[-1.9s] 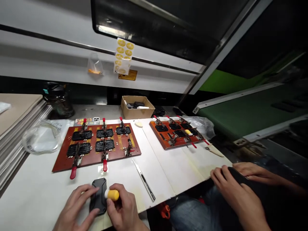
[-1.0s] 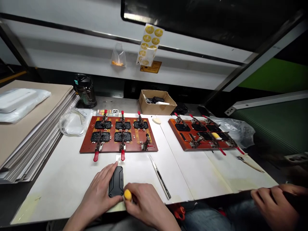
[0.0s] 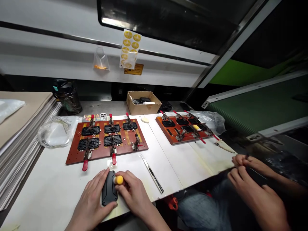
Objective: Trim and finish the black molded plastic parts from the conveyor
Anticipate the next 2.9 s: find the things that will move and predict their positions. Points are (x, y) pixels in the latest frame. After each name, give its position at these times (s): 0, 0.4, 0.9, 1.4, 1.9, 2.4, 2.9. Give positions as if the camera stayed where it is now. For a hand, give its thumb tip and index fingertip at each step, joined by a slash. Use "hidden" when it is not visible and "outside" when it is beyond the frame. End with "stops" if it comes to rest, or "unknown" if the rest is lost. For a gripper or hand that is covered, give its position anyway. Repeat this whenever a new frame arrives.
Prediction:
yellow and white stick: (119, 180) (124, 188) (125, 168) (121, 191) (119, 189) (121, 184) (116, 178)
right hand: (119, 186)/(115, 177) (122, 196)/(121, 192) (120, 172)/(120, 173) (120, 196)/(119, 194) (121, 195)/(118, 192) (121, 191)/(119, 189) (117, 186)/(115, 182)

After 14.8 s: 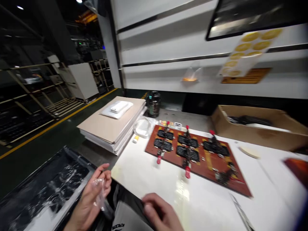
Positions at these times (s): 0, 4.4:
left hand: (102, 176)/(106, 164) (174, 147)/(172, 142)

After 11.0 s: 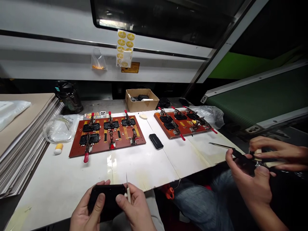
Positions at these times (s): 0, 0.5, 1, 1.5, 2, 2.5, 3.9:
metal utility knife: (128, 192) (117, 197) (111, 204) (101, 215) (109, 205) (121, 191) (139, 161)
black molded plastic cover: (108, 200) (106, 205) (107, 204) (106, 204) (103, 205) (109, 207) (95, 179)
left hand: (102, 192)/(104, 185) (114, 198)/(116, 188) (112, 201)/(117, 187) (111, 202)/(116, 187) (108, 200)/(113, 188) (103, 202)/(110, 184) (59, 138)/(57, 142)
right hand: (119, 197)/(119, 190) (116, 200)/(112, 210) unknown

